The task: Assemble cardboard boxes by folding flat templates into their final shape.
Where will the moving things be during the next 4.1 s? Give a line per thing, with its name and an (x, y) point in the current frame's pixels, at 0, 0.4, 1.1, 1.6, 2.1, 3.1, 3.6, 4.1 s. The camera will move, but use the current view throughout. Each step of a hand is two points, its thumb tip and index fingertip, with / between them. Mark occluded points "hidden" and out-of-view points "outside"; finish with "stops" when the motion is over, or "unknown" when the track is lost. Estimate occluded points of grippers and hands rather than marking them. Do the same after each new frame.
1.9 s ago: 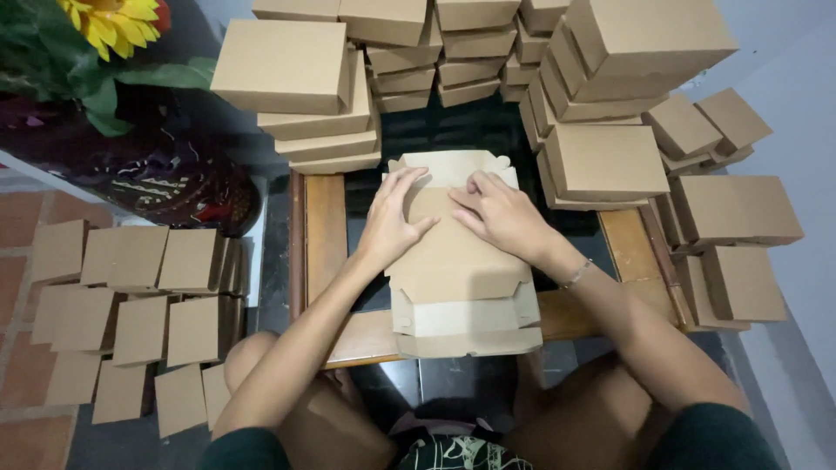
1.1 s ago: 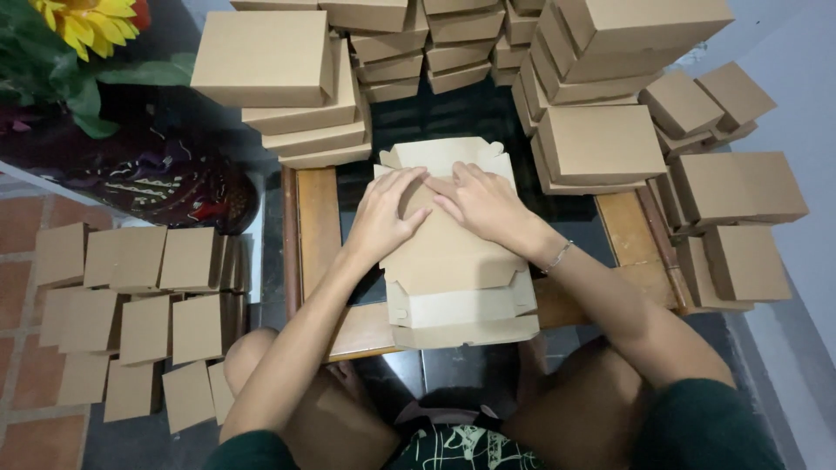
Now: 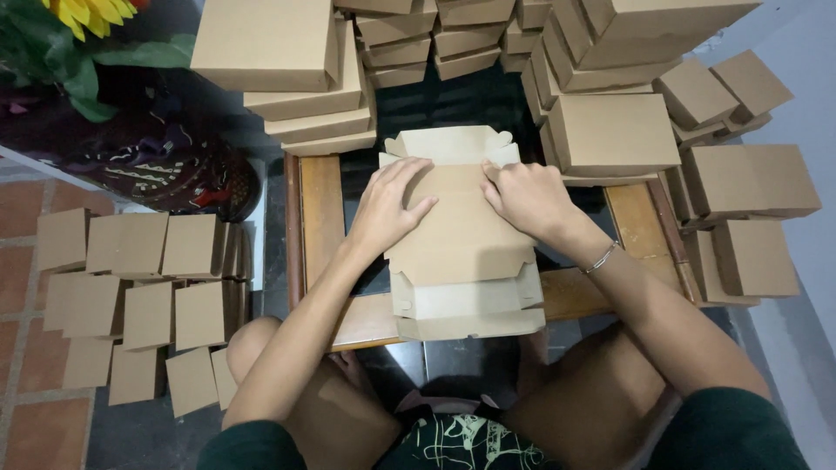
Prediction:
flat brown cardboard box template: (458, 226) (459, 226) (449, 231) (458, 225) (455, 224) (454, 197) (441, 174) (387, 118)
left hand: (432, 203)/(434, 163) (435, 205)/(433, 160) (445, 224)/(427, 147) (442, 222)/(434, 166) (412, 179)/(419, 161) (430, 192)/(419, 153) (382, 164)/(381, 171) (308, 172)/(317, 151)
right hand: (483, 183)/(495, 187) (479, 187)/(501, 188) (423, 195)/(448, 203) (479, 185)/(478, 170) (473, 241)/(473, 186) (498, 164)/(497, 158) (504, 210)/(521, 224) (494, 204)/(492, 200)

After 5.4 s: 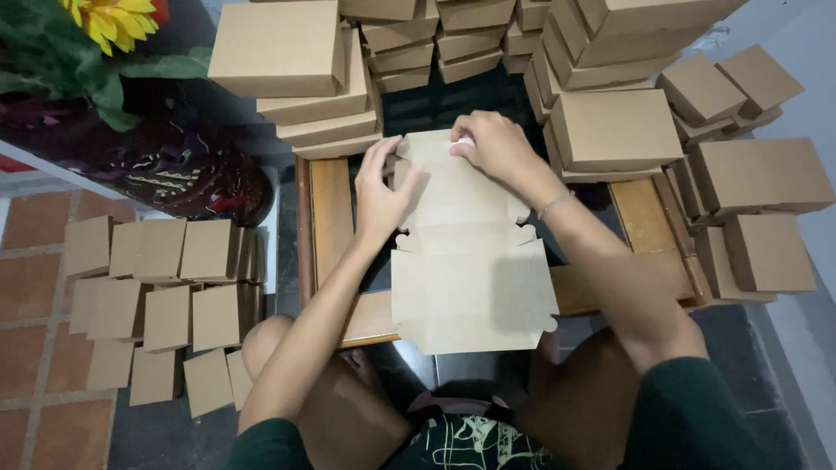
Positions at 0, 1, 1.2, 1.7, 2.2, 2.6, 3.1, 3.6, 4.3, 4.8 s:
flat brown cardboard box template: (465, 242) (456, 225) (459, 224) stops
left hand: (417, 164)/(400, 135) (425, 155)/(421, 129) (418, 151)/(420, 127) (408, 150)/(417, 130) (407, 147)/(414, 143) (406, 145)/(415, 146) (399, 150)/(416, 146) (402, 146)/(422, 140) (393, 141)/(412, 132) (402, 148)/(412, 146)
right hand: (449, 151)/(456, 142) (465, 145)/(464, 130) (467, 145)/(464, 128) (477, 139)/(473, 122) (484, 138)/(484, 139) (492, 138)/(480, 141) (486, 134)/(486, 141) (496, 134)/(479, 137) (501, 126)/(491, 126) (489, 140)/(484, 145)

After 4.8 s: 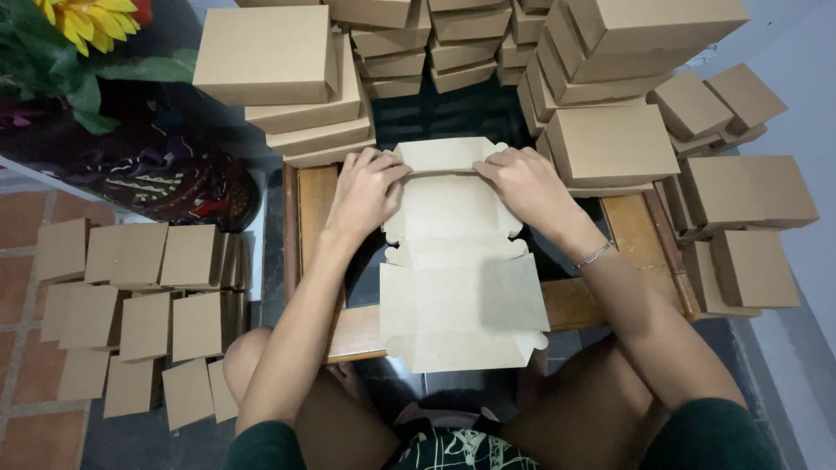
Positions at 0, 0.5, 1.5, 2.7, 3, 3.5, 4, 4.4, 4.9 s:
left hand: (397, 177)/(407, 176) (425, 189)/(417, 181) (487, 268)/(487, 200) (486, 258)/(477, 211) (482, 254)/(481, 199) (484, 252)/(480, 198) (484, 249)/(482, 196) (482, 256)/(481, 200) (485, 265)/(476, 215)
right hand: (488, 172)/(483, 176) (486, 181)/(482, 181) (469, 169)/(479, 167) (399, 176)/(417, 167) (432, 171)/(451, 165) (479, 163)/(494, 152) (495, 152)/(507, 138) (455, 164)/(463, 146) (404, 174)/(422, 149)

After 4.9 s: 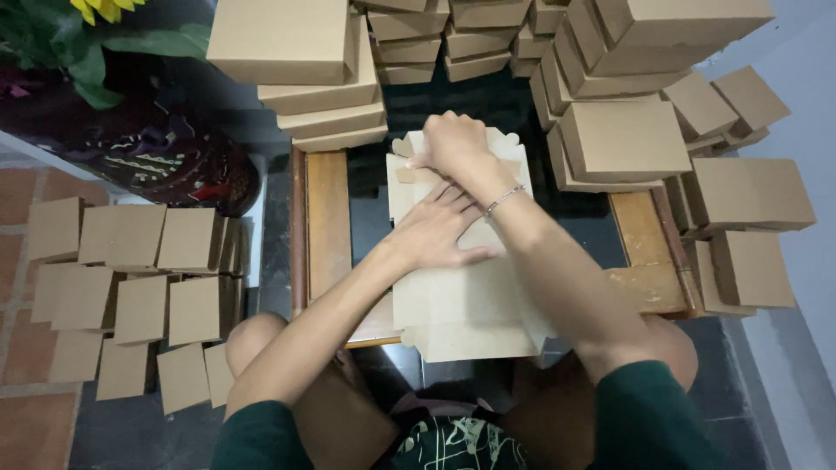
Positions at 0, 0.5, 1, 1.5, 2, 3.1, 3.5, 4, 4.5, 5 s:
flat brown cardboard box template: (468, 251) (470, 248) (470, 248) (471, 255) (467, 262) (538, 236) (503, 244) (491, 233) (492, 234) (508, 228)
left hand: (499, 259)/(489, 209) (498, 256)/(497, 199) (498, 257)/(499, 199) (444, 192)/(446, 158) (418, 164)/(421, 161) (416, 251)/(419, 245) (391, 267)/(394, 236) (380, 286)/(390, 244) (390, 254)/(400, 229) (416, 254)/(412, 247)
right hand: (416, 165)/(434, 140) (481, 161)/(496, 146) (512, 149)/(525, 137) (529, 185)/(534, 187) (548, 302)/(559, 290) (632, 121)/(653, 94) (452, 276)/(450, 245) (436, 304)/(433, 257) (461, 277)/(456, 245) (430, 291)/(436, 283)

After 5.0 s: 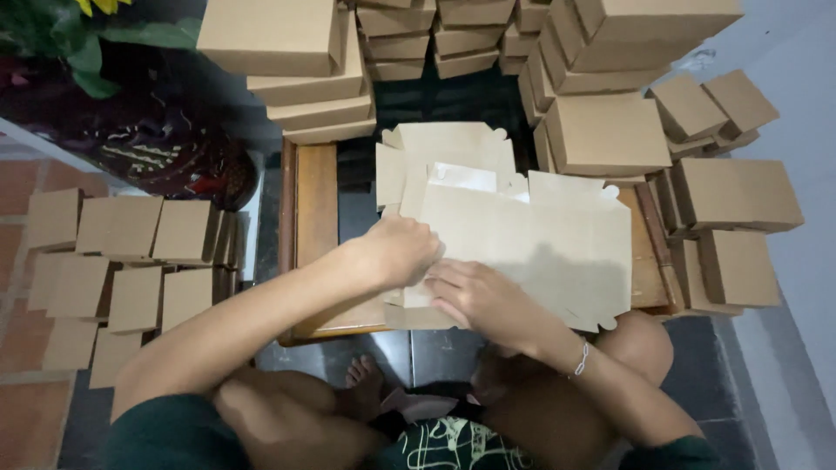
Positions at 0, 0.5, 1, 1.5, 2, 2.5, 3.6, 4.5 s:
flat brown cardboard box template: (512, 242) (519, 247) (519, 250) (521, 250) (519, 251) (520, 251) (519, 247) (496, 247)
left hand: (418, 265)/(415, 258) (406, 274)/(404, 272) (411, 266)/(417, 269) (411, 266)/(419, 263) (409, 259)/(411, 240) (409, 258)/(412, 239) (420, 270)/(419, 256) (420, 303)/(406, 284)
right hand: (432, 304)/(439, 296) (431, 302)/(436, 293) (429, 304)/(434, 297) (428, 304)/(424, 290) (424, 298)/(410, 280) (410, 297)/(396, 273) (461, 309)/(443, 292) (452, 310)/(448, 286)

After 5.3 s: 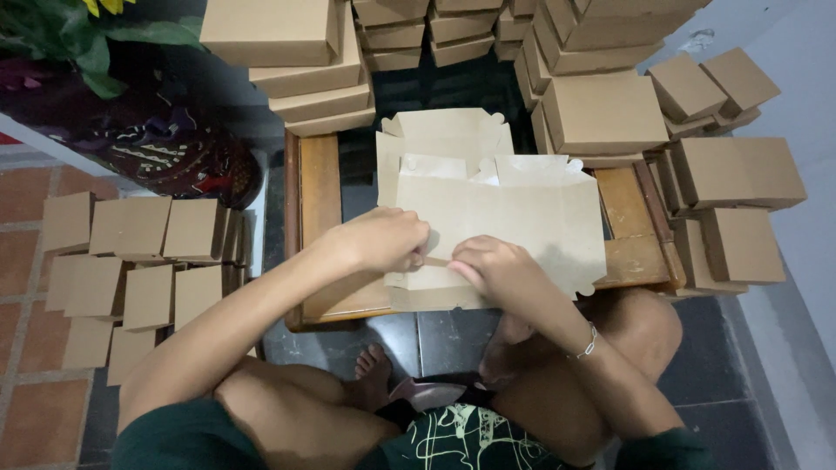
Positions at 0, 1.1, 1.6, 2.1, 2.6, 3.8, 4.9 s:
flat brown cardboard box template: (489, 228) (491, 232) (487, 230) (487, 229) (485, 230) (464, 223) (448, 215)
left hand: (418, 263)/(414, 260) (418, 262)/(408, 244) (405, 269)/(401, 245) (394, 253)/(398, 244) (407, 255)/(398, 239) (419, 269)/(419, 257) (454, 265)/(439, 254)
right hand: (451, 267)/(454, 270) (455, 275)/(472, 256) (443, 271)/(452, 242) (413, 268)/(427, 242) (398, 273)/(427, 247) (463, 316)/(454, 255) (445, 261)/(453, 253)

